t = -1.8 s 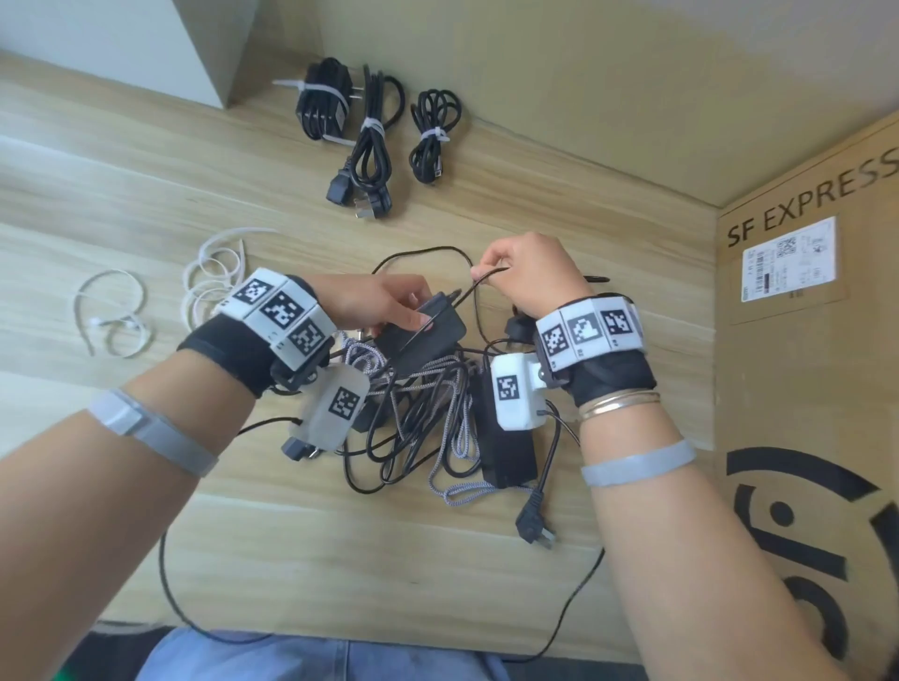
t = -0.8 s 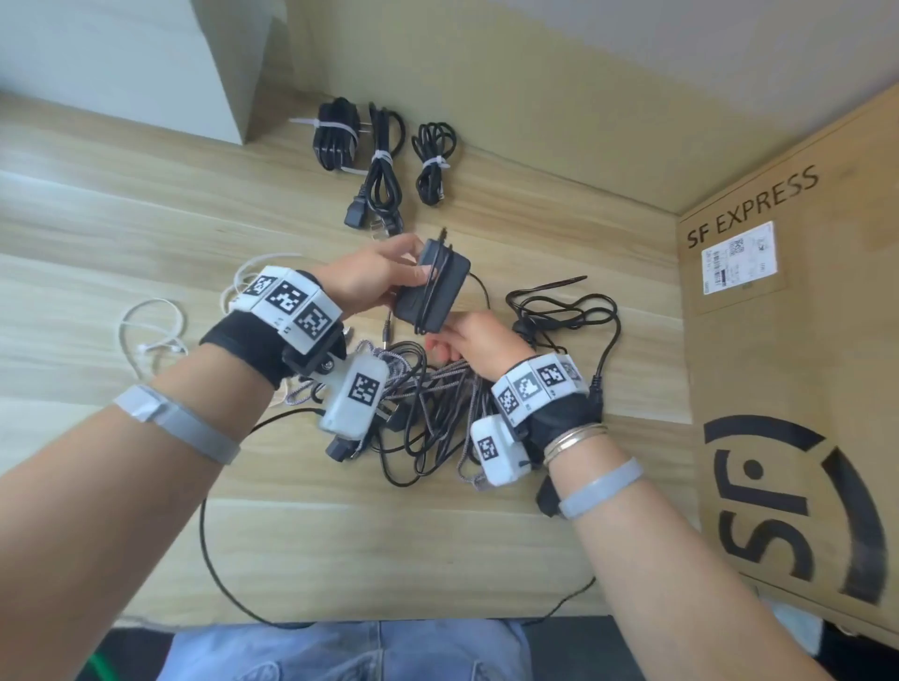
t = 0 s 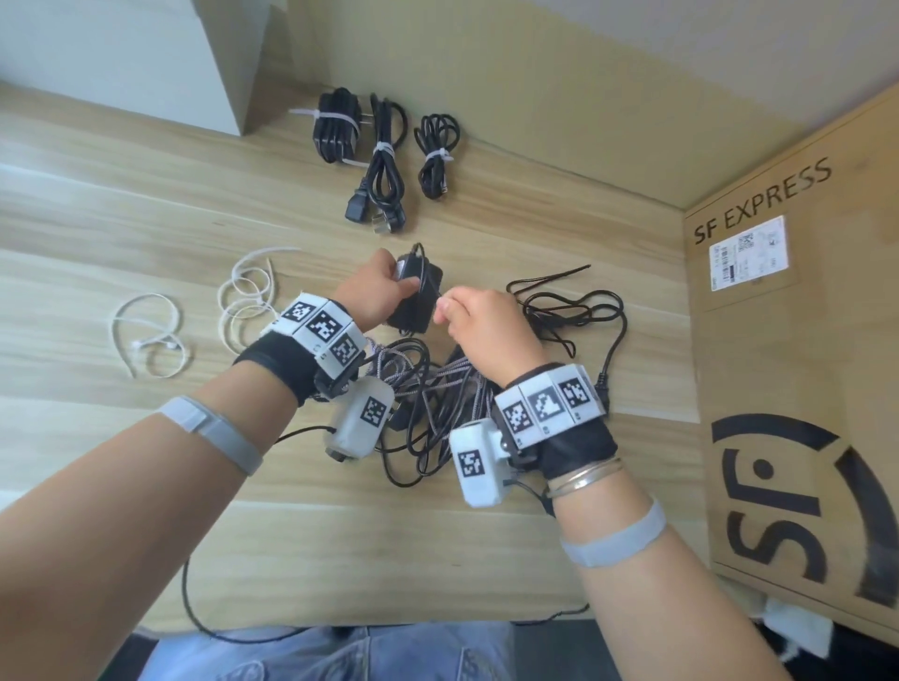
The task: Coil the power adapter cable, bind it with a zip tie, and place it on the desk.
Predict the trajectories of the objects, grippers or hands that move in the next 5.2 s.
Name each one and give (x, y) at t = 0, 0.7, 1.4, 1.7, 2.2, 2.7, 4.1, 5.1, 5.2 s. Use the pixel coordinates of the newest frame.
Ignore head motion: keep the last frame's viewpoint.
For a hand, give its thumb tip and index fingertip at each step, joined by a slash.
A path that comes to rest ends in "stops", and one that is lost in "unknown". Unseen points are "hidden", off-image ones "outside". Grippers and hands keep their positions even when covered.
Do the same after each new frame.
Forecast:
small black wall adapter with cable: (414, 293) (436, 310) (422, 313) (418, 272) (428, 285) (431, 334) (279, 275) (285, 259) (293, 259)
white zip tie: hidden hidden hidden hidden hidden hidden hidden (334, 308) (359, 288)
left hand: (417, 276)/(402, 273) (432, 302)/(449, 298) (425, 300)/(410, 292) (417, 252)/(403, 252) (418, 274)/(438, 264) (430, 332)/(432, 323) (273, 266)/(292, 253) (277, 250)/(301, 239) (288, 251)/(312, 241)
right hand: (444, 295)/(434, 324) (444, 341)/(457, 356) (456, 309)/(460, 324) (425, 322)/(414, 335) (424, 343)/(425, 354) (460, 333)/(445, 340) (314, 291)/(297, 286) (338, 265)/(344, 257) (360, 265)/(365, 249)

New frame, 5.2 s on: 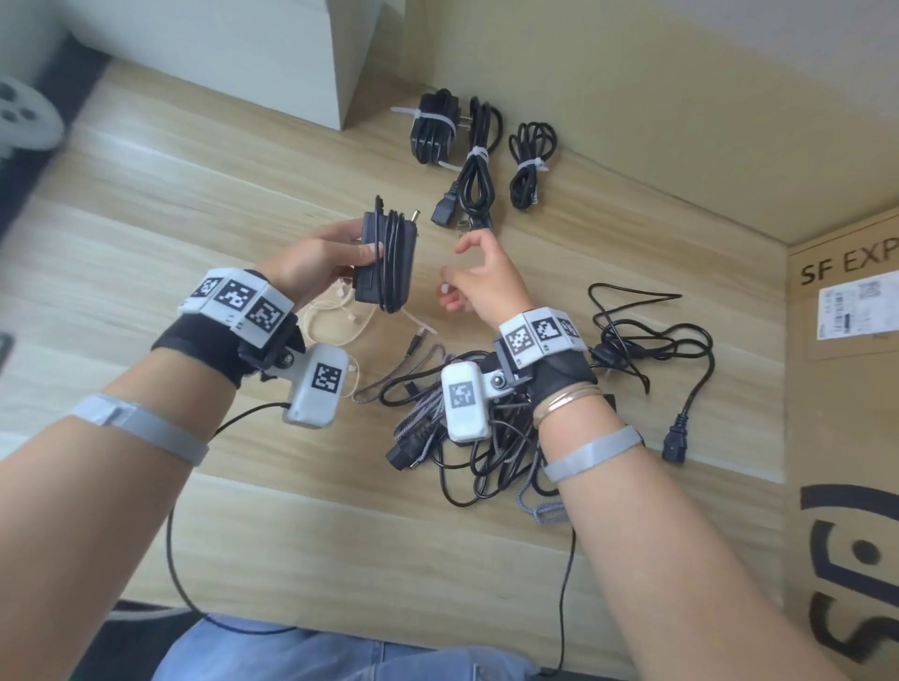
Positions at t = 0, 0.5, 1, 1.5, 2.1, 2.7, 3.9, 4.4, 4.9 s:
small black wall adapter with cable: (386, 260) (449, 287) (472, 289) (485, 290) (492, 293) (487, 300) (495, 306) (499, 313) (501, 316)
white zip tie: (441, 295) (491, 282) (503, 302) (504, 320) (513, 321) (512, 330) (497, 283) (505, 289) (508, 291)
left hand: (384, 252)/(406, 244) (448, 280)/(471, 270) (470, 280)/(492, 277) (491, 285)/(506, 280) (494, 284)/(511, 283) (497, 291)/(500, 280) (499, 301)/(481, 288) (474, 305)/(513, 259) (481, 302)/(499, 260)
right hand: (445, 271)/(453, 256) (489, 288)/(480, 298) (496, 295)/(496, 313) (508, 294)/(519, 322) (494, 312)/(502, 334) (518, 301)/(523, 331) (501, 294)/(498, 302) (507, 300)/(500, 300) (510, 298)/(506, 307)

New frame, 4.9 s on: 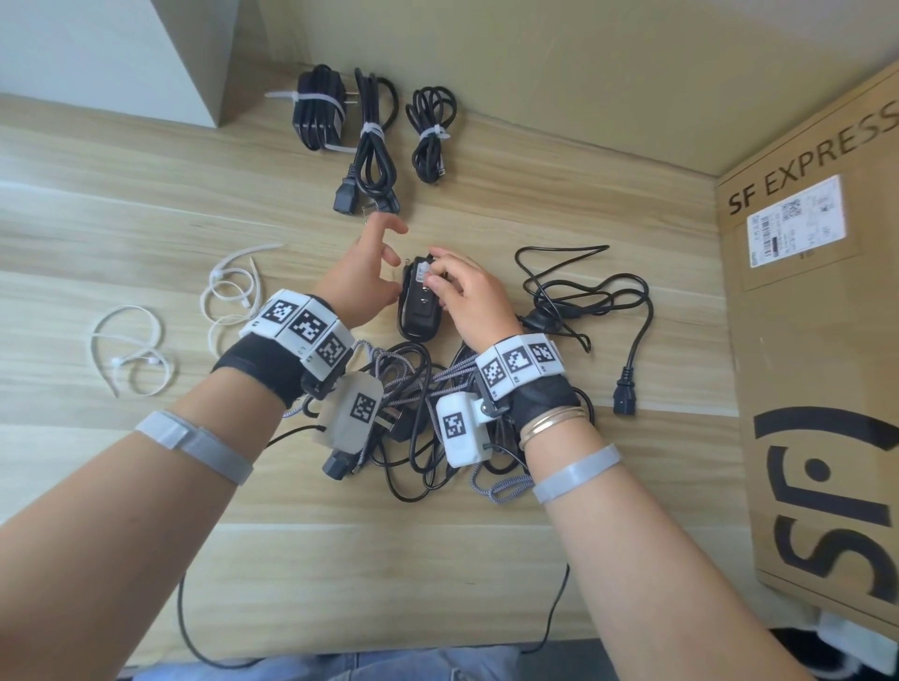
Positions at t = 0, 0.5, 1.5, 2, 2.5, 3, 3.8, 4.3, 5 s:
small black wall adapter with cable: (420, 299) (417, 301) (418, 302) (417, 307) (418, 307) (421, 301) (427, 296) (444, 270) (499, 181)
white zip tie: (423, 272) (420, 272) (418, 276) (417, 279) (417, 282) (424, 276) (441, 266) (453, 259) (507, 171)
left hand: (397, 289)/(407, 241) (413, 282)/(409, 283) (411, 287)/(410, 285) (397, 293)/(406, 279) (423, 284)/(418, 282) (429, 280)/(418, 277) (430, 280)/(422, 276) (448, 264)/(443, 216) (484, 225)/(498, 143)
right hand: (426, 279)/(424, 290) (426, 273)/(423, 287) (421, 277)/(425, 278) (420, 280)/(424, 283) (422, 273)/(421, 291) (432, 268)/(430, 296) (424, 266)/(442, 299) (467, 244)/(474, 276) (523, 173)/(527, 186)

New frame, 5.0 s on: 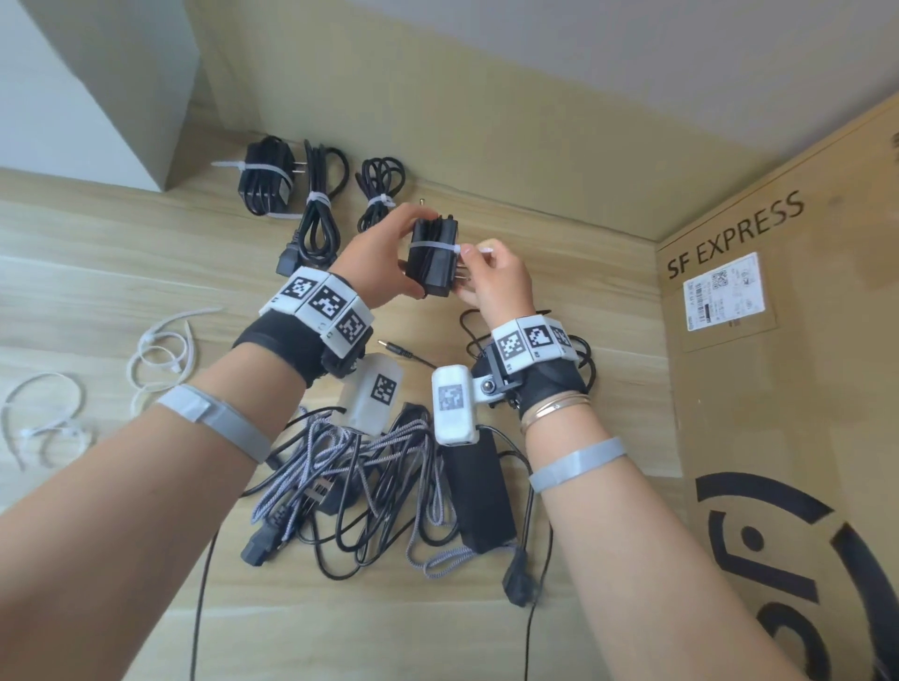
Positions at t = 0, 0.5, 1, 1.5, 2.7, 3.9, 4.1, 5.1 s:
small black wall adapter with cable: (433, 256) (431, 213) (427, 211) (424, 205) (420, 214) stops
white zip tie: (440, 247) (439, 204) (433, 204) (435, 198) (426, 204) stops
left hand: (420, 295)/(434, 219) (412, 238)/(428, 189) (419, 230)/(429, 190) (417, 223)/(429, 182) (447, 290)/(472, 279) (453, 329)/(450, 352) (441, 297)/(439, 319) (413, 287)/(390, 306)
right hand: (460, 246)/(462, 259) (449, 232)/(461, 221) (443, 235)/(454, 219) (447, 218)/(454, 200) (494, 294)/(474, 287) (526, 316)/(501, 313) (482, 322)/(471, 311) (396, 317)/(386, 271)

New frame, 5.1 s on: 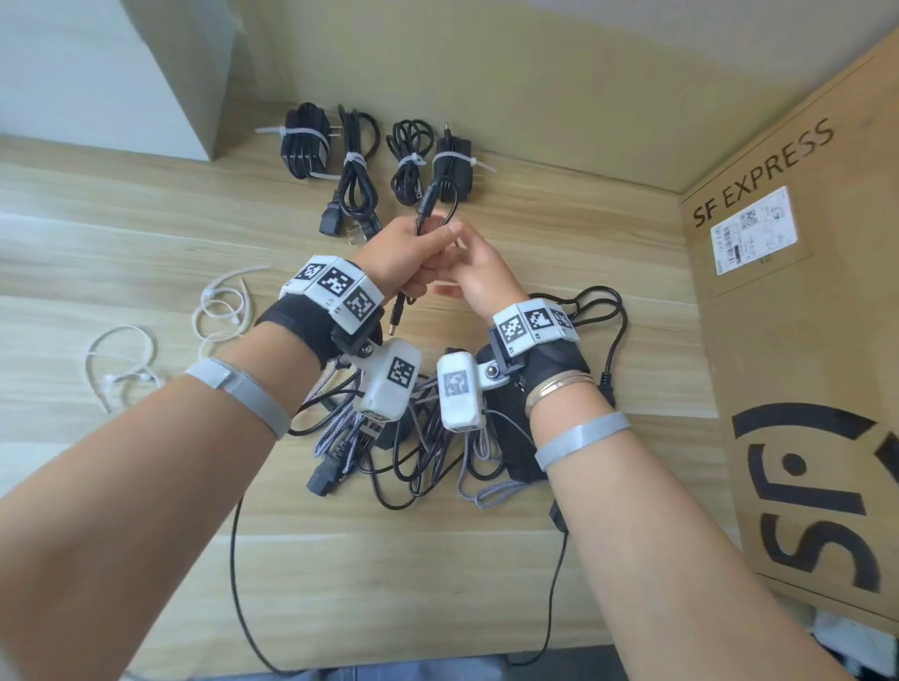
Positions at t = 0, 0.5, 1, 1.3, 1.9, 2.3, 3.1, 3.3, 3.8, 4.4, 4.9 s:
black power brick with cable: (520, 435) (524, 433) (525, 434) (525, 434) (525, 432) (524, 433) (526, 431) (525, 429) (527, 432) (509, 401) (510, 397)
left hand: (457, 225)/(437, 241) (446, 237)/(446, 252) (461, 218)/(452, 220) (456, 221)/(457, 238) (442, 198)/(435, 232) (464, 219)/(433, 237) (468, 264)/(474, 283) (437, 232)/(434, 244) (498, 319)/(480, 301) (509, 300)/(505, 311) (518, 307)/(500, 310)
right hand: (439, 260)/(427, 217) (467, 240)/(456, 232) (469, 226)/(473, 220) (473, 233)/(467, 233) (472, 263)/(458, 257) (473, 276)/(469, 237) (491, 233)/(483, 225) (487, 246)/(475, 257) (477, 257)/(488, 258) (505, 325)/(499, 326) (493, 430)/(512, 353)

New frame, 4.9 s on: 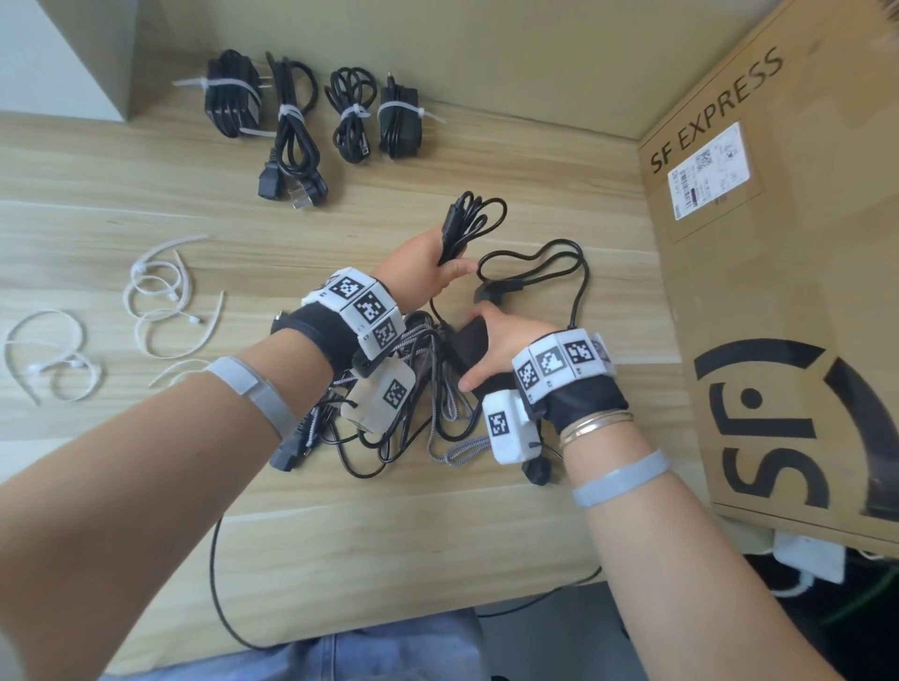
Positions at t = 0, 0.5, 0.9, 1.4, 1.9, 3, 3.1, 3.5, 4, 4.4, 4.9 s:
black power brick with cable: (478, 358) (489, 311) (435, 273) (290, 226) (181, 225) (175, 215) (192, 213) (321, 221) (394, 258) (389, 264) (384, 267)
white zip tie: (192, 351) (192, 351) (192, 351) (192, 351) (192, 351) (211, 311) (237, 277) (380, 248) (450, 210) (448, 209) (386, 260)
left hand: (475, 260)/(456, 264) (463, 322)/(452, 283) (428, 305)/(407, 257) (301, 258)/(256, 248) (199, 261)/(146, 264) (198, 249)/(132, 262) (212, 246)/(148, 256) (326, 251)/(280, 225) (383, 290)/(356, 242) (361, 231)/(347, 238) (372, 235)/(373, 254)
right hand: (459, 389)/(475, 312) (482, 336)/(482, 299) (414, 300)/(414, 253) (274, 236)/(299, 107) (219, 280)/(221, 251) (218, 282)/(215, 285) (267, 266)/(253, 257) (394, 209)/(373, 204) (463, 215)/(442, 189) (437, 200)/(425, 218) (408, 224)/(422, 236)

